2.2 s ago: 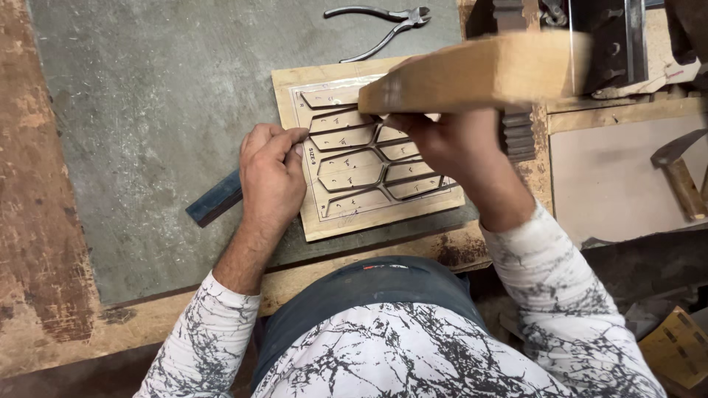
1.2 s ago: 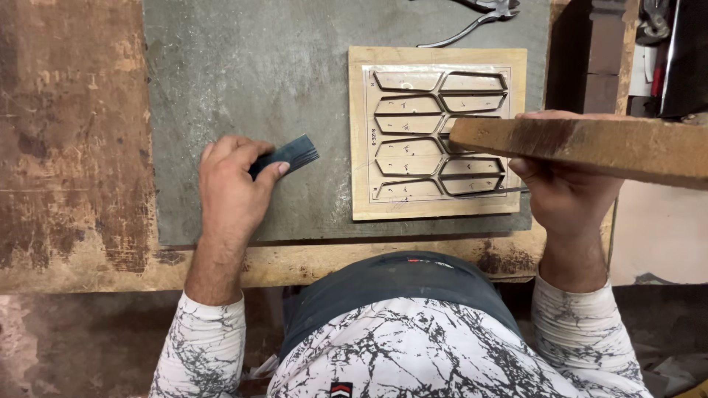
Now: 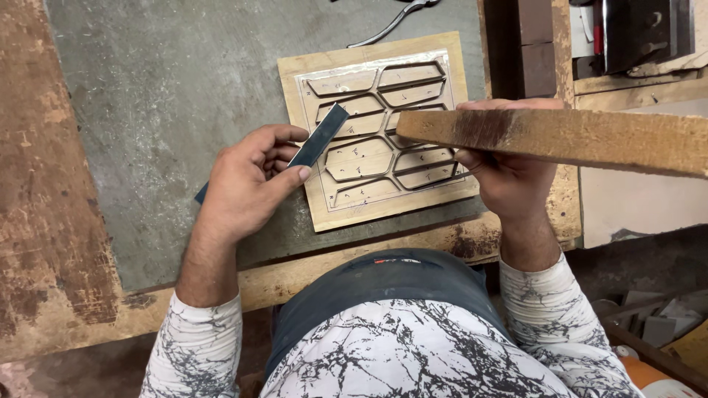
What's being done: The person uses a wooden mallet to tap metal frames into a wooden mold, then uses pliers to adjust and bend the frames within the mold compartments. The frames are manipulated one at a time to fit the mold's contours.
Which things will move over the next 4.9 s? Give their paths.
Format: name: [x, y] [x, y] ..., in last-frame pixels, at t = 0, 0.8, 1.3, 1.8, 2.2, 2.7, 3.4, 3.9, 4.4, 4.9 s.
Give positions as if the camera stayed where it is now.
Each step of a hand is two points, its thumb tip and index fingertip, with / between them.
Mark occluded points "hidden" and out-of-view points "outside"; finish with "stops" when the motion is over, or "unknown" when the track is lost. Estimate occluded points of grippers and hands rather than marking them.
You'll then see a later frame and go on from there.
long wooden mallet block: [553, 135] [556, 143] [561, 129] [546, 132] [532, 117] [536, 112] [527, 95] [518, 62] [535, 83] [475, 86]
blue steel strip: [316, 142] [369, 139] [345, 126] [345, 133] [342, 135] [344, 132] [340, 133] [325, 142] [324, 134] [324, 134]
left hand: [307, 170]/[306, 137] [361, 148]/[366, 136] [322, 135]/[338, 126] [322, 136]/[342, 130] [321, 144]/[341, 135] [321, 139]/[338, 126] [292, 152]/[318, 104] [297, 153]/[315, 102] [307, 143]/[300, 143] [306, 140]/[301, 140]
right hand: [456, 145]/[496, 108] [460, 154]/[511, 115] [502, 148]/[553, 114] [471, 148]/[523, 101] [427, 134]/[467, 86] [434, 135]/[463, 98] [419, 124]/[447, 85] [396, 122]/[427, 79] [434, 111]/[462, 69] [378, 130]/[393, 100]

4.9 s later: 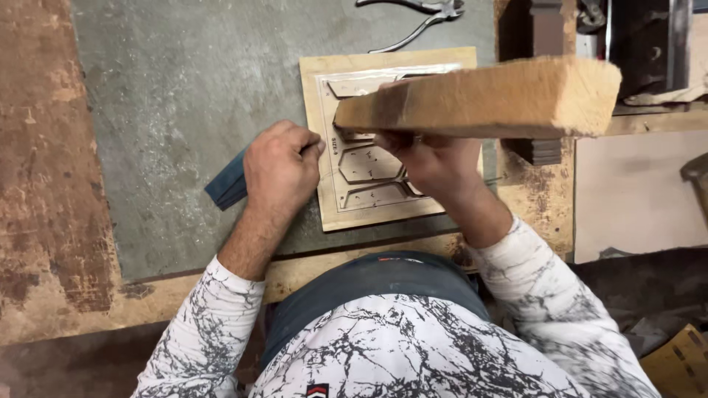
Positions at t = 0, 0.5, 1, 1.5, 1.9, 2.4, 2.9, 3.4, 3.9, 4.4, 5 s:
long wooden mallet block: [481, 103] [490, 74] [440, 109] [481, 125] [536, 75] [474, 80] [578, 86] [525, 78] [402, 72] [546, 146] [554, 132]
blue steel strip: hidden hidden hidden hidden hidden hidden hidden hidden hidden [241, 157] [282, 159]
left hand: [320, 144]/[315, 143] [320, 146]/[315, 145] [322, 145]/[316, 146] [320, 142]/[314, 141] [318, 140]/[313, 141] [317, 141]/[312, 142] [314, 142]/[308, 143] [314, 139]/[310, 141] [314, 149]/[308, 144] [237, 173]/[216, 157] [275, 186]/[269, 160]
right hand: [390, 138]/[407, 110] [372, 122]/[386, 80] [363, 137]/[375, 92] [369, 139]/[394, 99] [395, 121]/[416, 79] [383, 129]/[397, 89] [454, 118]/[477, 86] [422, 121]/[434, 89] [350, 134]/[352, 107] [467, 153]/[489, 129] [471, 157]/[490, 134]

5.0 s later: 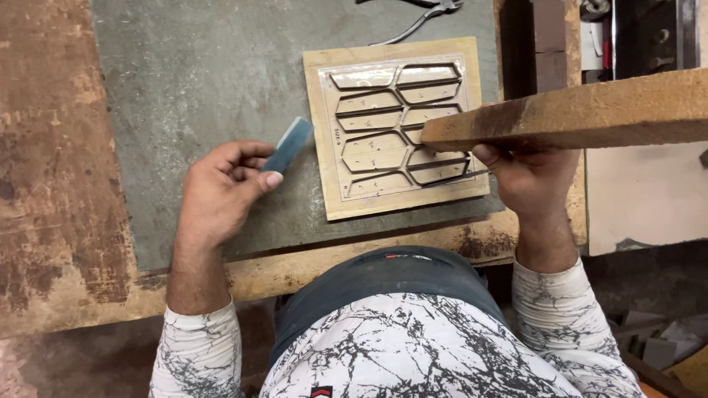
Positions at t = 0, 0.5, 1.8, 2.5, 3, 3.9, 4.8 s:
long wooden mallet block: [566, 116] [575, 117] [574, 126] [569, 139] [559, 167] [530, 178] [518, 154]
blue steel strip: [285, 149] [352, 149] [381, 159] [382, 159] [382, 159] [363, 156] [359, 150]
left hand: [279, 176]/[272, 150] [351, 146]/[357, 117] [364, 161]/[366, 158] [359, 160]/[370, 158] [351, 162]/[371, 159] [325, 169]/[354, 144] [333, 175]/[328, 169]
right hand: [479, 143]/[498, 120] [475, 146]/[494, 123] [471, 150]/[492, 125] [468, 156]/[489, 128] [445, 171]/[486, 140] [412, 174]/[460, 134] [415, 162]/[448, 120]

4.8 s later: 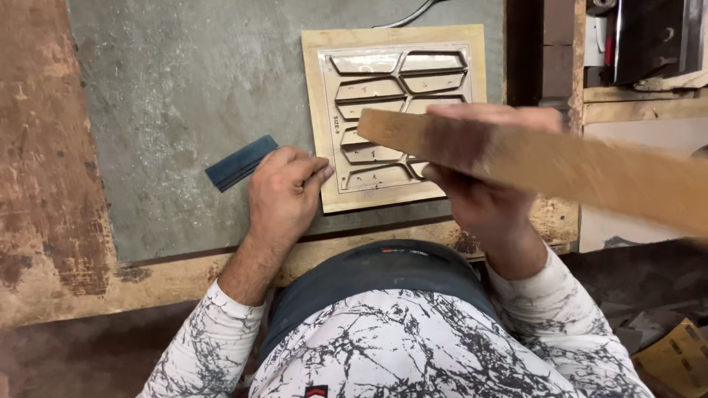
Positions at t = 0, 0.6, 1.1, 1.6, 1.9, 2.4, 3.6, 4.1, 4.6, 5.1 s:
long wooden mallet block: [533, 160] [486, 156] [445, 176] [526, 133] [535, 120] [539, 108] [569, 121] [580, 127] [587, 126] [582, 136]
blue steel strip: hidden hidden hidden hidden hidden hidden [268, 155] [314, 133] [350, 126] [386, 155]
left hand: [329, 168]/[323, 163] [334, 170]/[327, 167] [333, 167]/[325, 163] [328, 163]/[325, 142] [323, 163]/[327, 145] [323, 163]/[328, 146] [255, 170]/[237, 150] [318, 119]/[304, 95] [336, 140]/[335, 125] [348, 157]/[364, 151]
right hand: [420, 162]/[459, 120] [370, 170]/[396, 133] [386, 181]/[410, 134] [408, 148]/[425, 123] [420, 136]/[448, 102] [428, 139]/[454, 103] [480, 140]/[502, 123] [481, 145]/[505, 124] [479, 149]/[503, 126] [475, 153]/[499, 130]

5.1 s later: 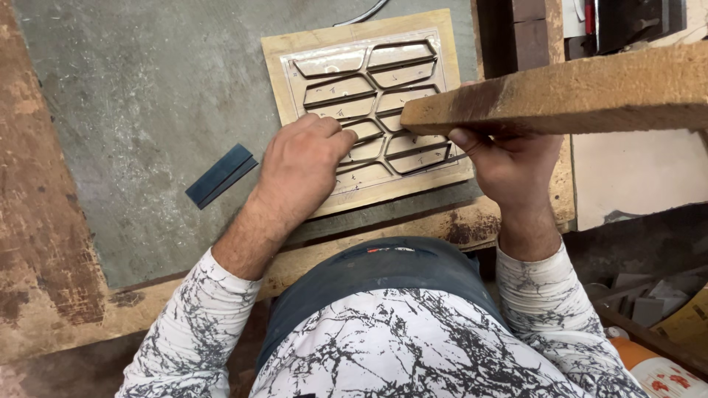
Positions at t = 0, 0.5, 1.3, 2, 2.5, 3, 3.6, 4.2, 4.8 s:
long wooden mallet block: [559, 96] [552, 97] [545, 93] [534, 107] [527, 135] [527, 105] [515, 151] [516, 147] [465, 116]
blue steel strip: [363, 139] [362, 141] [359, 145] [352, 147] [346, 140] stops
left hand: [331, 148]/[347, 140] [334, 147]/[354, 141] [330, 152]/[346, 149] [329, 152]/[337, 152] [306, 162]/[332, 119] [320, 166]/[311, 159] stops
right hand: [455, 128]/[476, 102] [455, 130]/[476, 104] [451, 126]/[470, 105] [429, 145]/[450, 117] [430, 149]/[469, 108] [421, 141]/[451, 100] [395, 159]/[431, 114] [371, 150]/[396, 103] [357, 150]/[370, 112]

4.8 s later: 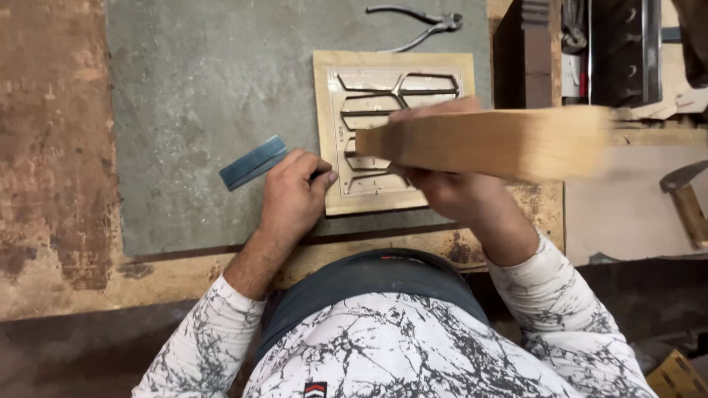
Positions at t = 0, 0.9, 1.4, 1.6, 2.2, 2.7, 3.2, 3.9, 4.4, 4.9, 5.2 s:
long wooden mallet block: [485, 143] [526, 131] [530, 140] [557, 147] [559, 137] [573, 137] [579, 149] [601, 99] [605, 66] [599, 64] [598, 63]
blue steel strip: hidden hidden hidden [262, 147] [252, 161] [271, 125] [295, 78] [374, 60] [374, 65] [375, 61] [378, 61]
left hand: [335, 174]/[326, 170] [330, 170]/[321, 168] [325, 169]/[318, 165] [253, 163]/[242, 154] [240, 173]/[221, 163] [250, 134]/[241, 99] [303, 101]/[292, 68] [355, 59]/[354, 54] [356, 61]/[356, 59] stops
right hand: [383, 161]/[403, 128] [414, 153]/[456, 108] [432, 158]/[448, 129] [476, 161]/[508, 134] [481, 158]/[503, 139] [477, 160]/[498, 140] [480, 163]/[503, 138] [480, 121]/[507, 99] [518, 86]/[555, 54] [509, 87]/[544, 57] [507, 86]/[546, 55]

